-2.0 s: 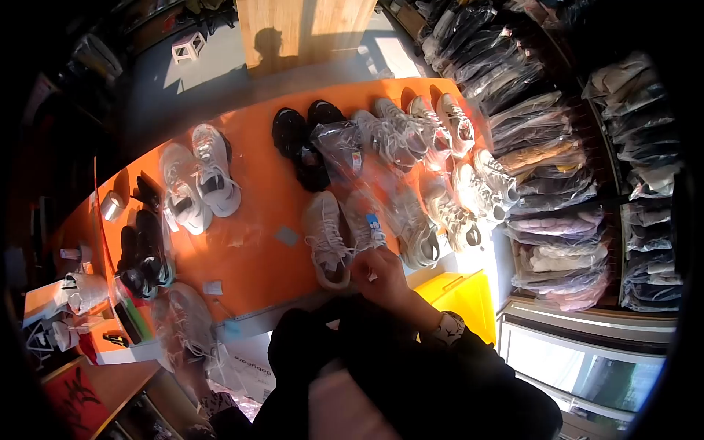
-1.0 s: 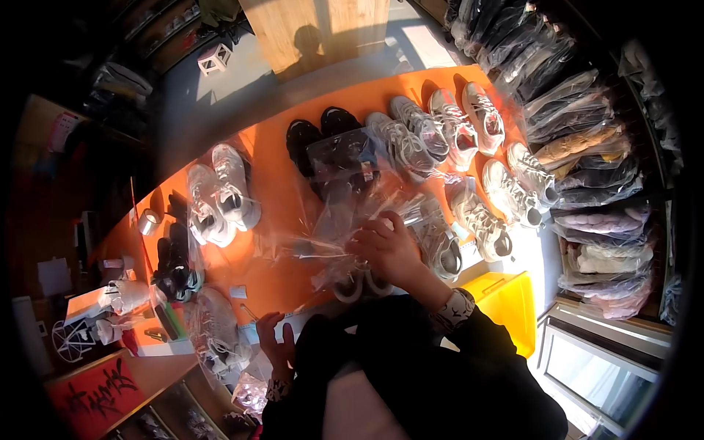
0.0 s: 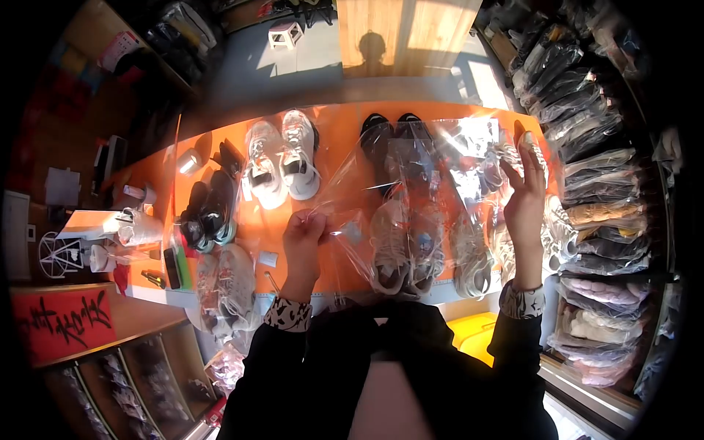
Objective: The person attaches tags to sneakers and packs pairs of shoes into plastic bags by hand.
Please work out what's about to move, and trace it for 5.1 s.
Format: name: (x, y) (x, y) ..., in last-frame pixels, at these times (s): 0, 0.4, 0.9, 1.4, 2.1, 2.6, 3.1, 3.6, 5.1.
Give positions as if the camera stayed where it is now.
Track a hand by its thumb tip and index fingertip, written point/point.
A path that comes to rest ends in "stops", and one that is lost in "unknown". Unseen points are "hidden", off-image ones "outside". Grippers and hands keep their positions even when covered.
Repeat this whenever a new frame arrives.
pair of off-white sneakers: (407, 247) (407, 247) (407, 247) (407, 247) (407, 247) (407, 247) (407, 247) (368, 269) (392, 228)
clear plastic bag with red print: (412, 198) (401, 211) (382, 235) (372, 230) (379, 210) (387, 196) (458, 192) (449, 203) (423, 214)
left hand: (318, 215)/(317, 211) (361, 237)/(347, 213) (332, 248)/(311, 222) (387, 256)/(386, 227) (413, 253)/(402, 220) (438, 257)/(443, 223) (415, 284)/(402, 281) (345, 286)/(335, 282) (368, 279)/(365, 260)
right hand: (517, 186)/(507, 164) (377, 246)/(383, 219) (435, 227)/(438, 224) (364, 269)/(366, 265) (401, 248)/(398, 246) (455, 237)/(450, 237) (507, 221)/(508, 220) (468, 231)/(470, 228) (379, 275)/(377, 270)

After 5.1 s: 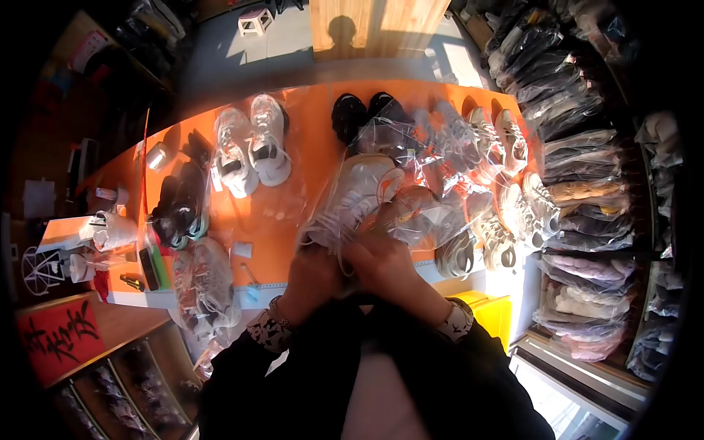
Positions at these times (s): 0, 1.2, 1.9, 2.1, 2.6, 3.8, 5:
pair of off-white sneakers: (368, 209) (331, 178) (313, 180) (308, 181) (302, 175) (341, 186) (318, 177)
clear plastic bag with red print: (401, 192) (329, 167) (318, 174) (313, 180) (310, 179) (341, 187) (320, 189)
left hand: (346, 264)/(342, 245) (312, 247)/(296, 217) (292, 238)/(294, 230) (264, 223)/(287, 208) (271, 219)/(292, 191) (344, 238)/(338, 223) (306, 203)/(297, 200)
right hand: (357, 260)/(354, 255) (366, 261)/(364, 245) (366, 288)/(364, 284) (371, 261)/(384, 249) (361, 295)/(367, 284) (350, 302)/(357, 263) (391, 255)/(393, 243)

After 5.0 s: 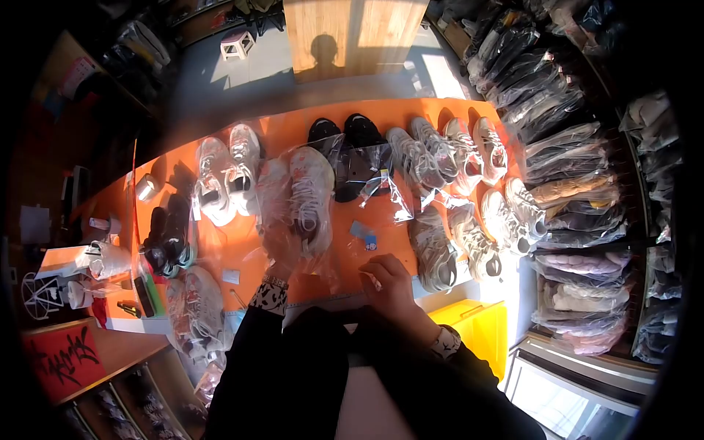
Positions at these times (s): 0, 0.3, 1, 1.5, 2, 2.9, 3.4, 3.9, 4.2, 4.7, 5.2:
pair of off-white sneakers: (297, 203) (282, 211) stops
clear plastic bag with red print: (299, 214) (284, 219) stops
clear plastic bag with red print: (380, 176) (380, 176) (439, 191) (327, 206) (307, 225) (312, 218) (321, 211) (326, 222) (300, 222) (299, 208) (314, 211)
small blue and white tag: (370, 242) (370, 242) (370, 242) hidden hidden hidden hidden (278, 215) (208, 250) (253, 207) (278, 141)
left hand: (287, 229)/(279, 227) (284, 236)/(275, 232) (319, 305)/(317, 297) (307, 250)/(327, 228) (305, 264)/(332, 243) (320, 271)/(337, 245) (379, 312)/(362, 242) (287, 253)/(282, 223) (326, 272)/(336, 248) (341, 304)/(343, 285) (321, 231)/(293, 204)
right hand: (365, 277)/(365, 266) (430, 225)/(444, 210) (453, 186)/(451, 186) (343, 296)/(339, 268) (336, 264)/(346, 229) (338, 268)/(345, 246) (389, 260)/(367, 224) (403, 241)/(381, 221) (375, 274)/(400, 247) (372, 261)/(369, 256) (353, 311)/(351, 296)

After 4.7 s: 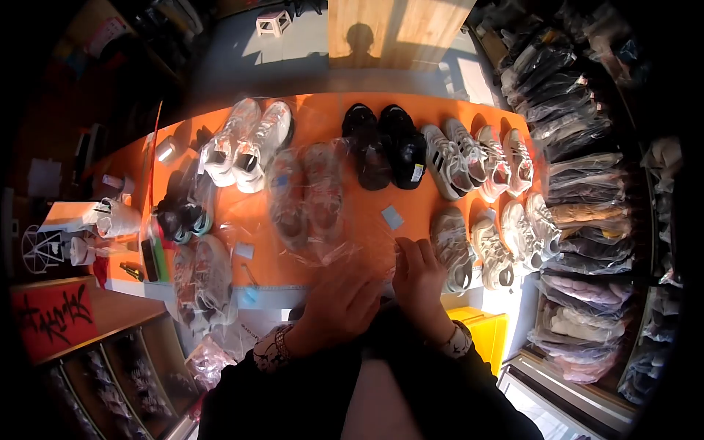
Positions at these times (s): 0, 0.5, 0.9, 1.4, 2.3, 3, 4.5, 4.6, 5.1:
pair of black sneakers: (384, 146) (384, 146) (384, 146) (392, 142) (388, 163) (395, 232) (389, 234) stops
clear plastic bag with red print: (341, 187) (354, 192) (419, 189) (493, 190) (499, 183) (541, 222) (507, 221) (505, 215) (495, 209)
small blue and white tag: (282, 181) (319, 119) hidden hidden (503, 158) hidden (508, 163) (508, 162) (488, 151)
small white paper label: (418, 173) (418, 173) (418, 173) (418, 173) hidden (389, 280) (390, 261) (368, 269) (335, 282)
left hand: (369, 290)/(375, 272) (355, 214)/(331, 182) (420, 265)/(421, 227) (399, 180)/(393, 163) (393, 176)/(382, 163) (396, 254)/(390, 248) (381, 263)/(376, 263) (356, 264)/(352, 264) (325, 280)/(321, 280)
right hand: (403, 252)/(402, 246) (380, 299)/(383, 284) (472, 252)/(474, 250) (516, 246)/(523, 246) (509, 232)/(515, 229) (572, 272)/(572, 270) (552, 265)/(554, 261) (552, 264)/(553, 261) (547, 253)/(550, 249)

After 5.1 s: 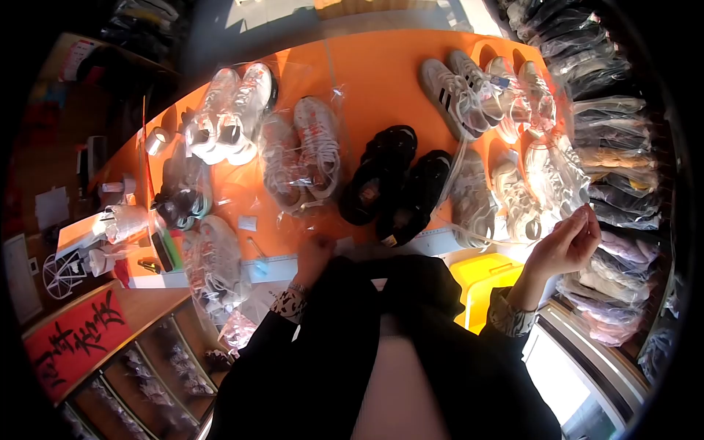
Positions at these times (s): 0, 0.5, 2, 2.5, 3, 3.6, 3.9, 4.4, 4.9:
pair of black sneakers: (396, 185) (397, 184) (395, 188) (402, 168) (407, 160) (394, 164) (390, 163) (411, 156) (414, 141)
clear plastic bag with red print: (517, 154) (523, 163) (515, 135) (518, 137) (505, 120) (483, 107) (480, 108) (458, 107) (451, 79)
small blue and white tag: (500, 82) (509, 90) hidden hidden (530, 52) (517, 52) (516, 43) (458, 28) outside
left hand: (333, 243)/(330, 244) (399, 213)/(390, 198) (369, 212)/(377, 194) (374, 215)/(368, 205) (402, 209)/(397, 177) (389, 232)/(397, 205) (382, 223)/(386, 198) (391, 225)/(390, 214) (387, 214)/(378, 191)
right hand: (582, 214)/(585, 208) (575, 221)/(579, 214) (485, 186)/(493, 174) (462, 209)/(466, 200) (473, 209)/(482, 193) (434, 140)/(435, 132) (424, 152)/(424, 146) (398, 182)/(393, 173) (351, 239)/(347, 223)

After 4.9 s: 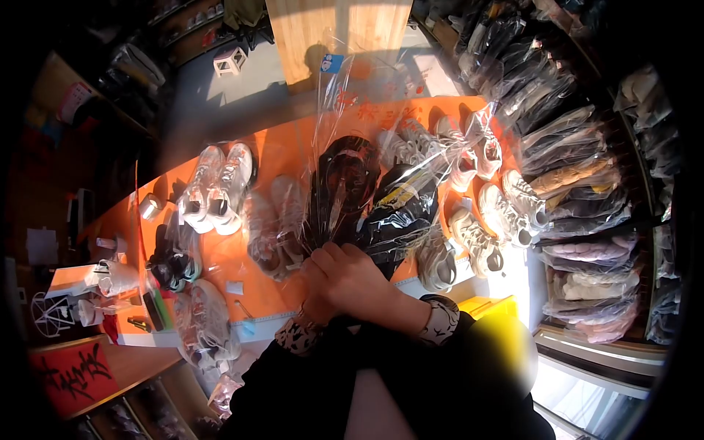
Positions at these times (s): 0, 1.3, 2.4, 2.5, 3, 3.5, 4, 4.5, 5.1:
pair of black sneakers: (372, 206) (346, 206) (352, 203) (352, 203) (347, 191) (327, 191) (313, 206) (306, 208) (282, 214)
clear plastic bag with red print: (385, 154) (363, 156) (364, 166) (364, 166) (347, 168) (324, 155) (309, 164) (303, 170) (279, 183)
small blue and white tag: (331, 64) hidden (378, 91) (377, 93) (318, 82) hidden hidden hidden hidden
left hand: (353, 268)/(344, 249) (338, 252)/(333, 238) (356, 255)/(349, 248) (355, 254)/(351, 246) (333, 251)/(325, 235) (312, 233)/(307, 213) (293, 225)/(289, 205) (287, 229)/(288, 210) (269, 264)/(281, 249)
right hand: (323, 283)/(318, 271) (385, 245)/(382, 230) (352, 229)/(352, 222) (347, 224)/(344, 221) (334, 290)/(319, 274) (359, 266)/(348, 252) (363, 278)/(360, 278) (363, 289)/(361, 283) (349, 241)/(352, 237)

